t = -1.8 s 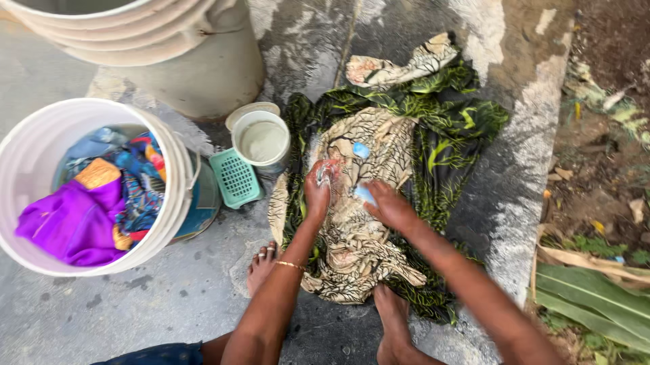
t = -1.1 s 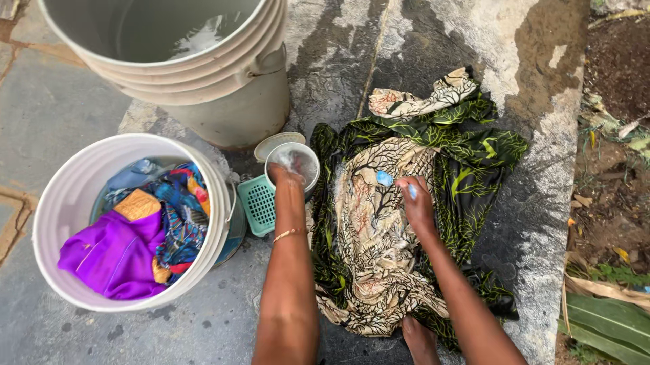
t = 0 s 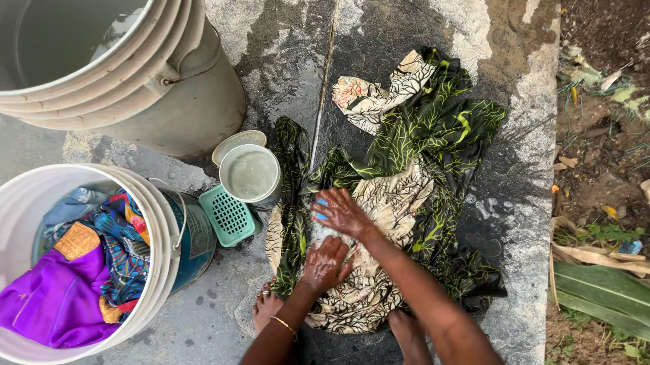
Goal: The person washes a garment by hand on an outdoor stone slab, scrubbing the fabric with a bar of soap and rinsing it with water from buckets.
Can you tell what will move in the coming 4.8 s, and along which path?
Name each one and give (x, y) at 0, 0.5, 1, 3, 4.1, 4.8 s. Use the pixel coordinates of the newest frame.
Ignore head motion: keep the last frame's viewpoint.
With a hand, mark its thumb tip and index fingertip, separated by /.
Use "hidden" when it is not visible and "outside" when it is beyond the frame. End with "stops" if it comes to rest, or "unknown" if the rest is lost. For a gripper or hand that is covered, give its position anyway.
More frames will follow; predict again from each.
cream and dark green tree-print garment: (386, 203) (392, 202) (387, 204) (396, 188) (403, 191) (405, 189)
long blue soap bar: (321, 210) hidden hidden (348, 227) (413, 203) (338, 252)
left hand: (349, 261)/(344, 249) (358, 271)/(355, 256) (365, 210)/(357, 203) (368, 283)/(374, 253) (376, 266)/(376, 248) (350, 324)/(353, 298)
right hand: (316, 220)/(313, 199) (335, 225)/(325, 215) (342, 249)/(340, 225) (323, 214)/(320, 212) (415, 187)/(416, 172) (336, 255)/(329, 244)

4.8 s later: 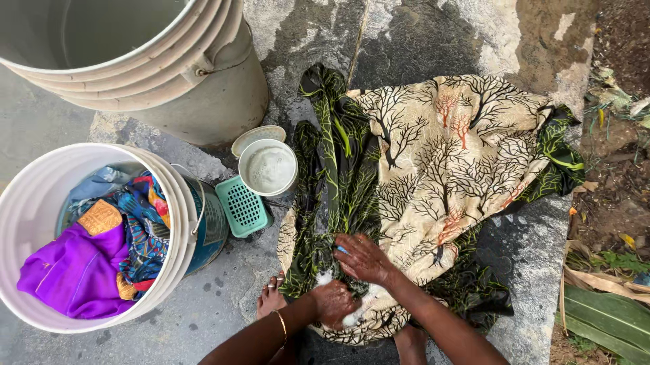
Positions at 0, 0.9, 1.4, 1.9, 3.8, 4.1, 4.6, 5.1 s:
cream and dark green tree-print garment: (416, 193) (413, 192) (418, 193) (419, 194) (410, 215) (413, 214) (410, 211) (415, 210)
long blue soap bar: (343, 250) (350, 206) (353, 182) (350, 201) (331, 215) (402, 178) (382, 202) (481, 152)
small blue soap piece: hidden (361, 156) (340, 185) (329, 203) (322, 237) (389, 173) (299, 214) (299, 214)
left hand: (349, 323)/(354, 297) (345, 322)/(359, 296) (350, 325)/(361, 295) (349, 323)/(363, 294) (332, 297)/(331, 281) (336, 296)/(328, 278) (333, 304)/(334, 278) (336, 304)/(343, 274)
right hand: (341, 253)/(335, 241) (354, 166)/(359, 142) (331, 214)/(326, 188) (337, 229)/(331, 203) (321, 238)/(316, 211) (396, 182)/(400, 158) (344, 199)/(341, 175) (338, 210)/(340, 184)

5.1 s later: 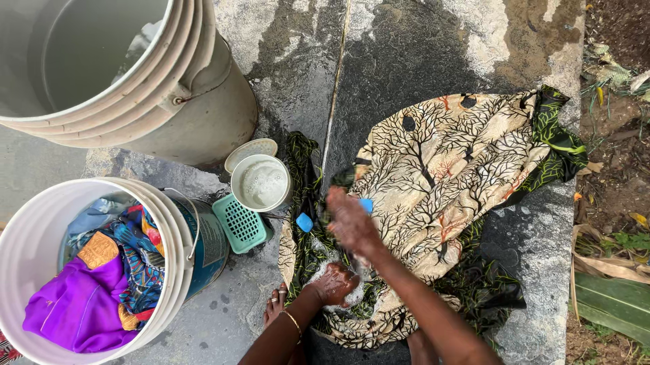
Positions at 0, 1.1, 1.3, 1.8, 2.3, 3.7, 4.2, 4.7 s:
cream and dark green tree-print garment: (418, 208) (412, 210) (412, 209) (418, 210) (417, 216) (398, 236) stops
left hand: (348, 308)/(352, 278) (344, 303)/(351, 275) (350, 302)/(352, 277) (351, 301)/(360, 269) (352, 187)/(330, 156) (330, 253)/(323, 251) stops
right hand: (338, 216)/(338, 189) (442, 185)/(456, 168) (418, 194)/(419, 180) (309, 213)/(303, 213) (444, 201)/(446, 188) (341, 225)/(339, 206) (381, 195)/(371, 188) (373, 188)/(376, 164)

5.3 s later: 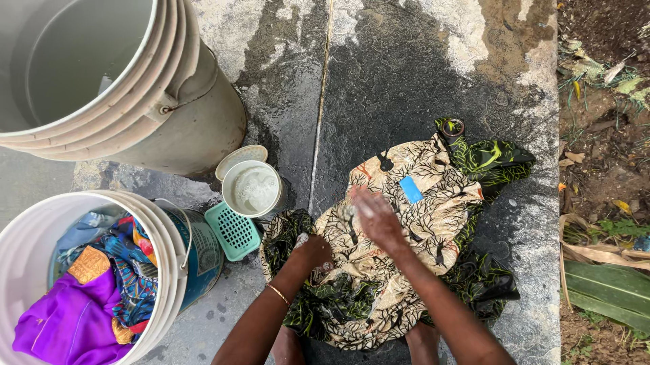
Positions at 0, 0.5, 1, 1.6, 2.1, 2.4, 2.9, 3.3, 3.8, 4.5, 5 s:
cream and dark green tree-print garment: (388, 238) (383, 240) (382, 245) (382, 254) (379, 259) (385, 254) (385, 236) (384, 240) (380, 246) stops
long blue soap bar: (410, 189) (410, 189) (411, 200) (448, 196) (453, 115) (380, 204) (402, 141) (447, 184) (417, 194) (413, 180) (409, 165)
left hand: (327, 257)/(322, 254) (326, 256)/(321, 253) (340, 238)/(333, 236) (363, 229)/(359, 220) (327, 222)/(325, 205) (352, 244)/(350, 227) (347, 229)/(342, 222) (342, 249)/(334, 249) (343, 246)/(336, 243) stops
right hand: (365, 209)/(361, 191) (377, 213)/(367, 193) (407, 212)/(405, 191) (418, 198)/(426, 182) (433, 120)/(429, 114) (374, 201)/(374, 191) (384, 146)/(389, 123) (434, 189)/(442, 177) (390, 206)/(384, 187) (381, 192)/(378, 173) (329, 208)/(328, 181)

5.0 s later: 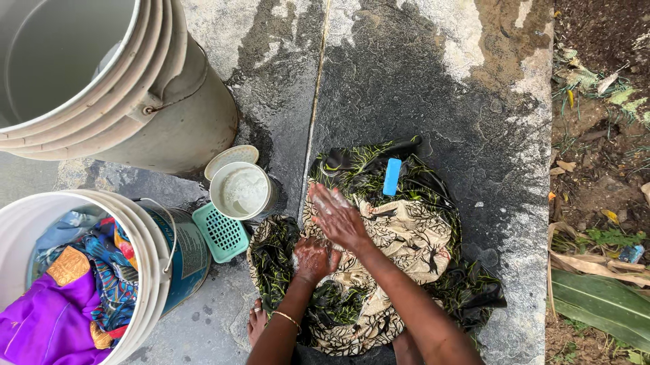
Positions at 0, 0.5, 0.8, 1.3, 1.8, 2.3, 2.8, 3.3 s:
cream and dark green tree-print garment: (371, 248) (370, 243) (373, 249) (370, 241) (371, 244) (371, 238) stops
long blue soap bar: (392, 176) (392, 176) (392, 176) (392, 176) (414, 172) (414, 161) (422, 173) (299, 185)
left hand: (336, 250)/(330, 246) (337, 250)/(330, 250) (335, 249)/(331, 249) (335, 249)/(330, 250) (336, 248)/(331, 249) (335, 246)/(331, 246) (337, 245)/(334, 236) (337, 247)/(333, 231)
right hand: (318, 212)/(317, 185) (377, 156)/(392, 136) (330, 199)/(327, 174) (388, 156)/(393, 133) (421, 170)/(425, 160) (416, 174)/(425, 151) (455, 159)/(454, 149) (347, 175)/(333, 161)

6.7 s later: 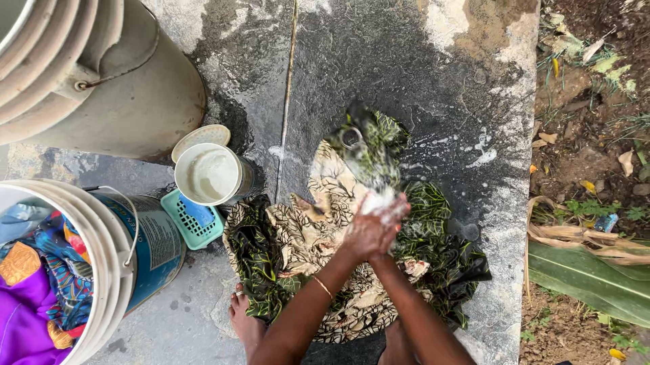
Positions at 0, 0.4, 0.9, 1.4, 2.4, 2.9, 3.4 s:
cream and dark green tree-print garment: (350, 238) (351, 232) (351, 237) (351, 253) (343, 265) (349, 260) (373, 254)
left hand: (386, 217)/(387, 210) (313, 151)/(303, 136) (315, 190)/(319, 168) (357, 182)/(349, 170) (342, 211)/(344, 206) (305, 210)/(307, 201) (265, 204)/(249, 185)
right hand: (342, 220)/(361, 189) (388, 196)/(420, 169) (432, 168)/(456, 146) (372, 228)/(382, 204) (383, 192)/(402, 168) (382, 193)/(395, 189) outside

